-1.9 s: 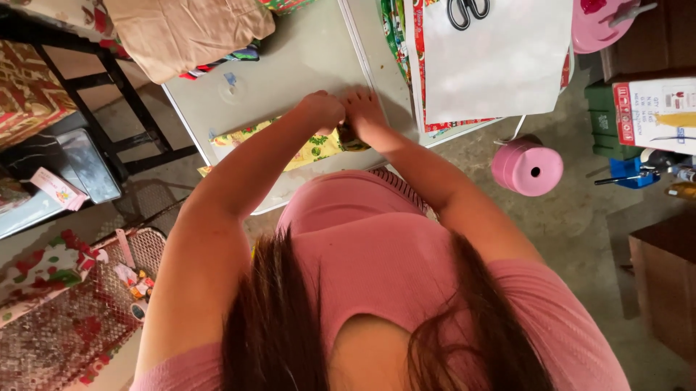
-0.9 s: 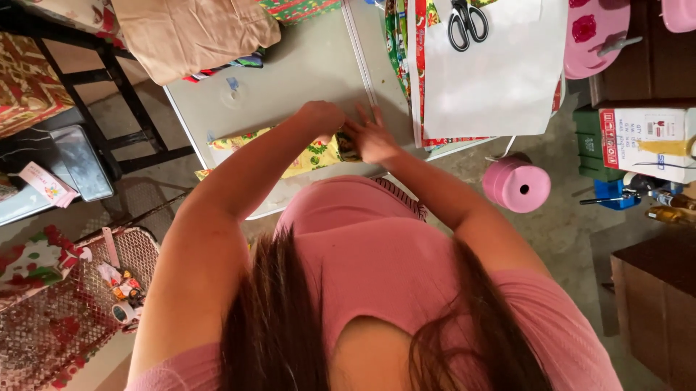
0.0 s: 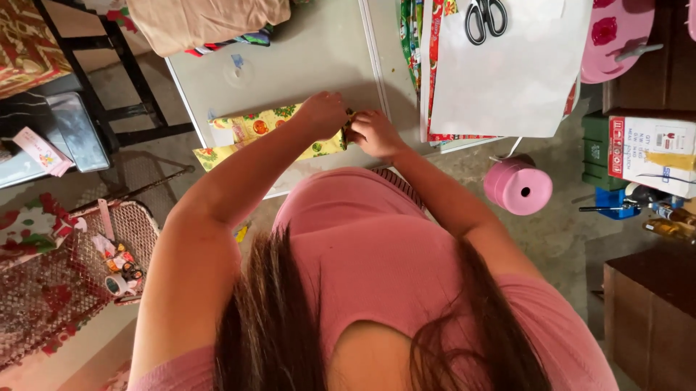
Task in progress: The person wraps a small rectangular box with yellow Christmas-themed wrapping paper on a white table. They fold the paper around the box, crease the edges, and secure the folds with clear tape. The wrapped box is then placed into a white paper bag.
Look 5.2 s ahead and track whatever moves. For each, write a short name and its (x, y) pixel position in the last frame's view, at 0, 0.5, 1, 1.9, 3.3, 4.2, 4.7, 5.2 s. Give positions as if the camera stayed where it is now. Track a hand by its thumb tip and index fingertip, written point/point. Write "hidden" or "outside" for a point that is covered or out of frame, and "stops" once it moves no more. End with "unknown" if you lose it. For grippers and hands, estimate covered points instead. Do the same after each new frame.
box wrapped in yellow Christmas paper: (276, 130) (275, 122) (272, 115) (273, 121) (274, 128) (278, 145) (270, 146) (250, 228)
left hand: (334, 121)/(335, 123) (326, 109)/(335, 102) (323, 123)/(339, 115) (334, 119)/(328, 117) (313, 117)/(332, 82) (284, 116)/(272, 97) (216, 220)/(202, 116) (233, 202)/(245, 168)
right hand: (346, 136)/(356, 133) (340, 114)/(345, 111) (350, 122)/(346, 105) (349, 106)/(353, 90) (341, 140)/(331, 106) (298, 142)/(314, 98) (307, 211)/(301, 110) (310, 263)/(274, 208)

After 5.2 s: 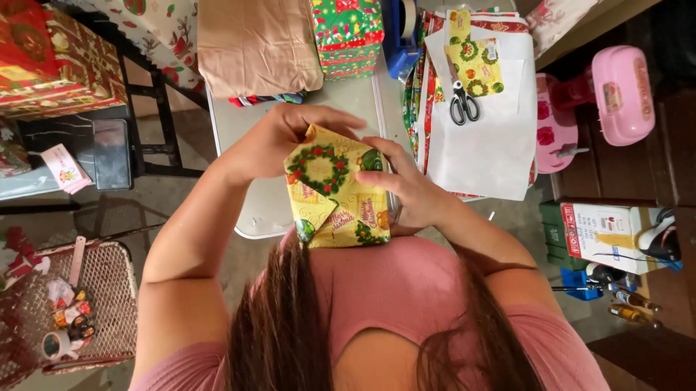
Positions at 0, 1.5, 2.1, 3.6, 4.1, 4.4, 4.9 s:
box wrapped in yellow Christmas paper: (339, 190) (341, 185) (341, 189) (333, 201) (340, 207) stops
left hand: (342, 156)/(364, 124) (324, 156)/(284, 121) (324, 165)/(324, 153) (317, 177)/(309, 139) (339, 154)/(328, 184) (321, 153)/(315, 141) (329, 194)/(331, 185)
right hand: (369, 245)/(360, 176) (368, 239)/(366, 178) (370, 239)/(366, 181) (336, 174)/(345, 174) (349, 177)/(355, 187) (355, 179)/(360, 187) (362, 167)/(366, 186)

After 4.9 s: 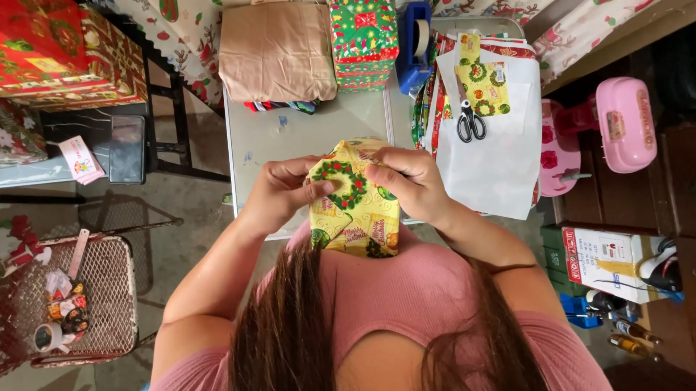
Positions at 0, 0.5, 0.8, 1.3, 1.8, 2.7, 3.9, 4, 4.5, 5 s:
box wrapped in yellow Christmas paper: (353, 203) (358, 205) (357, 202) (357, 199) (359, 193) (378, 177) (377, 163) (375, 164) (369, 163) (364, 164)
strip of clear tape: hidden hidden hidden hidden hidden hidden (419, 100) (415, 97) (401, 101) (425, 125)
left hand: (339, 191)/(341, 182) (334, 201)/(342, 194) (336, 214)/(343, 208) (365, 219)/(354, 166) (366, 212)/(349, 167) (354, 220)/(365, 156) (353, 214)/(382, 143) (353, 215)/(380, 143) (349, 219)/(374, 145) (340, 210)/(367, 145)
right hand: (372, 167)/(375, 186) (381, 201)/(362, 181) (386, 210)/(369, 209) (378, 215)/(364, 215) (392, 232)/(390, 162) (391, 206)/(404, 149) (421, 104)/(421, 112) (413, 102)/(410, 111) (399, 103)/(399, 110) (423, 120)/(428, 139)

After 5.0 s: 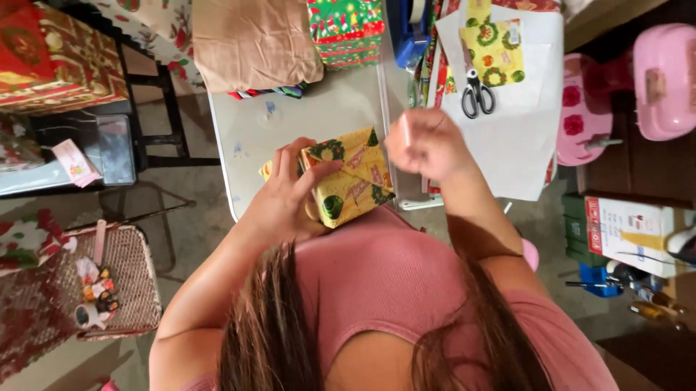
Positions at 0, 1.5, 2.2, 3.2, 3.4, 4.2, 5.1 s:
box wrapped in yellow Christmas paper: (341, 177) (326, 187) (331, 192) (336, 202) stops
strip of clear tape: (406, 133) (348, 186) (352, 185) (339, 177) (337, 185) (369, 219) (383, 228)
left hand: (321, 224)/(340, 160) (319, 230)/(339, 182) (318, 239)/(338, 188) (330, 243)/(343, 193) (325, 244)/(343, 193) (325, 265)/(327, 185) (327, 266)/(329, 191)
right hand: (403, 128)/(411, 147) (357, 194)/(391, 218) (346, 212)/(349, 151) (335, 178)/(337, 175) (336, 183)/(334, 185) (388, 233)/(386, 236) (413, 249)/(411, 253)

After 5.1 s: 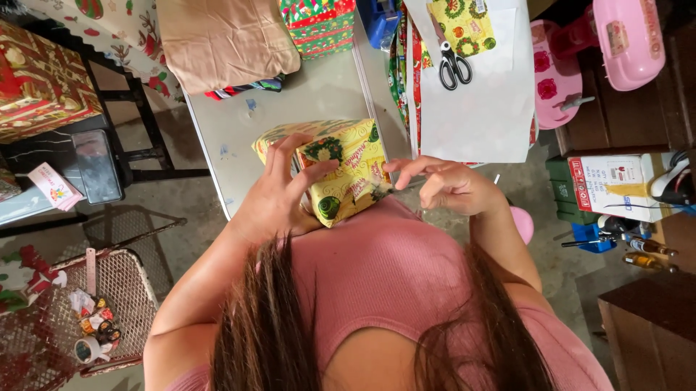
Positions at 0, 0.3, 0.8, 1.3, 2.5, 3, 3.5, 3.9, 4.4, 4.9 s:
box wrapped in yellow Christmas paper: (337, 168) (337, 168) (336, 172) (335, 172) (330, 168) (340, 166) (331, 157) (311, 146) stops
strip of clear tape: (391, 189) (397, 193) (404, 195) (410, 197) (410, 188) hidden hidden hidden hidden hidden
strip of clear tape: hidden hidden hidden hidden hidden hidden hidden hidden (393, 50) (360, 69)
left hand: (339, 239)/(332, 161) (339, 233)/(330, 160) (333, 240)/(323, 161) (330, 222)/(321, 165) (309, 213)/(316, 157) (314, 210)/(326, 154) (313, 210)/(318, 144) (305, 203)/(296, 135) stops
right hand: (425, 204)/(422, 209) (443, 208)/(440, 213) (462, 211)/(460, 217) (486, 215)/(481, 223) (420, 185)/(415, 183) (406, 187)/(438, 189) (408, 43)/(414, 43) (390, 1)/(388, 13) (394, 59)/(391, 70) (361, 82)/(361, 90)

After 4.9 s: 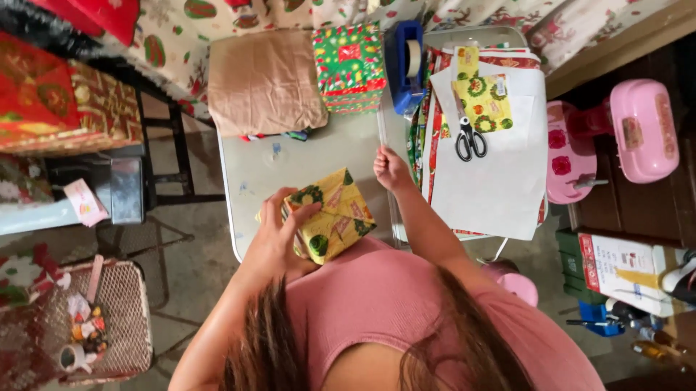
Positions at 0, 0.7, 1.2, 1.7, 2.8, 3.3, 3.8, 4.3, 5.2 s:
box wrapped in yellow Christmas paper: (326, 214) (336, 226) (331, 233) (330, 235) (334, 237) (336, 240) (339, 243) (333, 190) (336, 215)
strip of clear tape: (382, 133) (355, 220) (356, 230) (353, 233) (354, 237) hidden hidden hidden hidden
left hand: (313, 262)/(317, 202) (330, 271)/(338, 219) (323, 275)/(329, 228) (326, 279)/(329, 229) (328, 275)/(338, 234) (325, 288)/(334, 234) (319, 273)/(325, 219) (349, 247)/(286, 180) (329, 265)/(286, 175)
right hand: (381, 144)/(380, 151) (369, 231)/(372, 239) (368, 245)/(370, 251) (365, 246)/(370, 253) (352, 265)/(356, 182) (338, 255)/(352, 206) (319, 225)/(348, 201) (322, 254)/(380, 167) (413, 74)/(416, 86)

